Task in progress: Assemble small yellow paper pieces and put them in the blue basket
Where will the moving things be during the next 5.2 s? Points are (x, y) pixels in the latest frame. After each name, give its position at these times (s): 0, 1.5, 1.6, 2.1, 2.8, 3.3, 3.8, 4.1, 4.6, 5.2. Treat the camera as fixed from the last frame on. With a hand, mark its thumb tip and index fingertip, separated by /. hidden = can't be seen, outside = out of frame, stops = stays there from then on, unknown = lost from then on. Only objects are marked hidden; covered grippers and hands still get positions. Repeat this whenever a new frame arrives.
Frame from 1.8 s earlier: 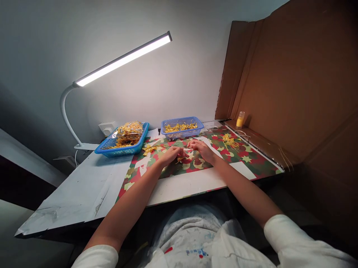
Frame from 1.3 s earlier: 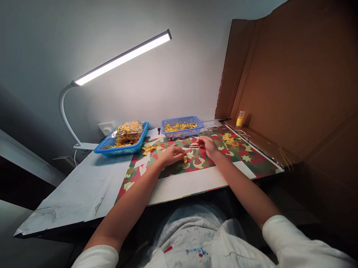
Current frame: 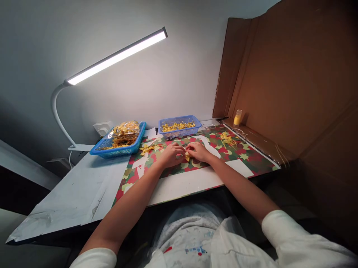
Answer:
left hand: (184, 157)/(186, 159) (187, 151)/(187, 153) (188, 153)/(187, 156) (189, 148)/(188, 150) (190, 148)/(187, 151) (189, 148)/(186, 153) stops
right hand: (188, 151)/(185, 151) (189, 147)/(188, 151) (189, 146)/(189, 150) (188, 146)/(187, 148) (188, 148)/(188, 153) (188, 150)/(190, 151) (193, 144)/(191, 146) (188, 151)/(185, 154) (190, 151)/(188, 155) (190, 149)/(189, 155)

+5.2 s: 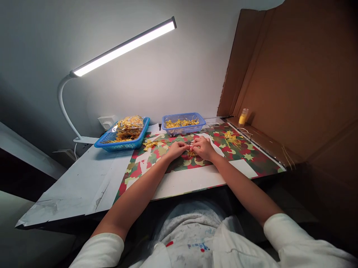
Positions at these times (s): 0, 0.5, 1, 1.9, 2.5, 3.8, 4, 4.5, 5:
left hand: (190, 147)/(188, 151) (190, 146)/(188, 151) (190, 147)/(187, 151) (191, 146)/(188, 150) (191, 146)/(188, 151) (192, 141)/(188, 148) (193, 142)/(190, 148) (187, 138)/(186, 144) (189, 150)/(191, 148)

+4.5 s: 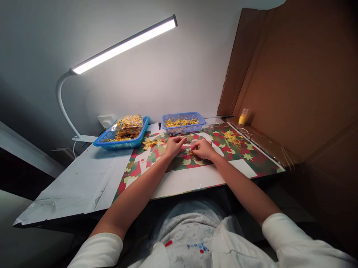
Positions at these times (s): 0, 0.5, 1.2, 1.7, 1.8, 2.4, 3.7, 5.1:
left hand: (187, 138)/(185, 144) (189, 149)/(190, 147) (189, 148)/(188, 152) (189, 148)/(189, 151) (189, 148)/(189, 151) (190, 148)/(189, 151) (186, 145)/(186, 148) (184, 142)/(182, 147)
right hand: (193, 151)/(191, 152) (192, 151)/(191, 152) (193, 151)/(191, 152) (193, 149)/(192, 151) (192, 150)/(191, 152) (192, 151)/(191, 152) (194, 151)/(193, 152) (192, 145)/(201, 150)

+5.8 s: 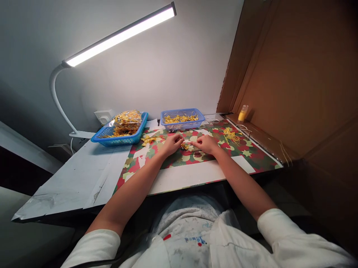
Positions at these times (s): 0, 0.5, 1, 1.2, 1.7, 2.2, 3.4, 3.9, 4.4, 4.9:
small yellow paper-strip piece: (187, 147) (187, 146) (187, 147) (187, 147) (187, 147) (186, 147) (191, 149) (185, 142) (186, 136) (187, 138)
left hand: (184, 139)/(182, 143) (184, 140)/(183, 144) (185, 140)/(183, 144) (184, 140)/(183, 144) (184, 140)/(183, 144) (171, 134)/(172, 136) (191, 149)/(188, 151) (191, 145)/(185, 146) (185, 137)/(182, 139) (186, 139)/(186, 140)
right hand: (190, 141)/(200, 148) (189, 143)/(199, 148) (190, 141)/(199, 148) (190, 141)/(199, 148) (190, 141)/(198, 148) (197, 136)/(200, 138) (186, 138)/(185, 141) (184, 140)/(184, 139) (186, 139)/(189, 141) (188, 138)/(190, 143)

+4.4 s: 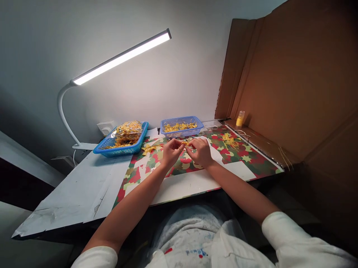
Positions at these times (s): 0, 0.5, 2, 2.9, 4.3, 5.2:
left hand: (185, 145)/(182, 147) (186, 147)/(186, 147) (186, 146)/(184, 148) (185, 149)/(183, 153) (187, 149)/(188, 141) (189, 150)/(186, 149)

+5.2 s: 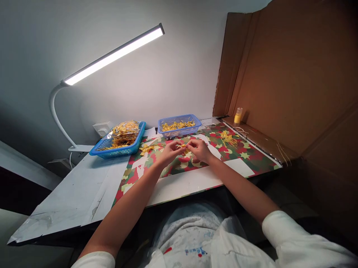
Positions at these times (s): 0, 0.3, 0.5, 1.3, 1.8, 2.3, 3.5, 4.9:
left hand: (187, 149)/(184, 147) (186, 148)/(183, 148) (184, 146)/(181, 145) (186, 149)/(183, 153) (187, 151)/(183, 152) (184, 149)/(184, 152) (180, 151)/(180, 154) (181, 154)/(180, 155)
right hand: (186, 145)/(187, 150) (185, 147)/(186, 149) (183, 151)/(184, 146) (187, 148)/(188, 152) (186, 147)/(186, 148) (188, 144)/(186, 143) (184, 152)/(187, 152) (184, 153)/(186, 154)

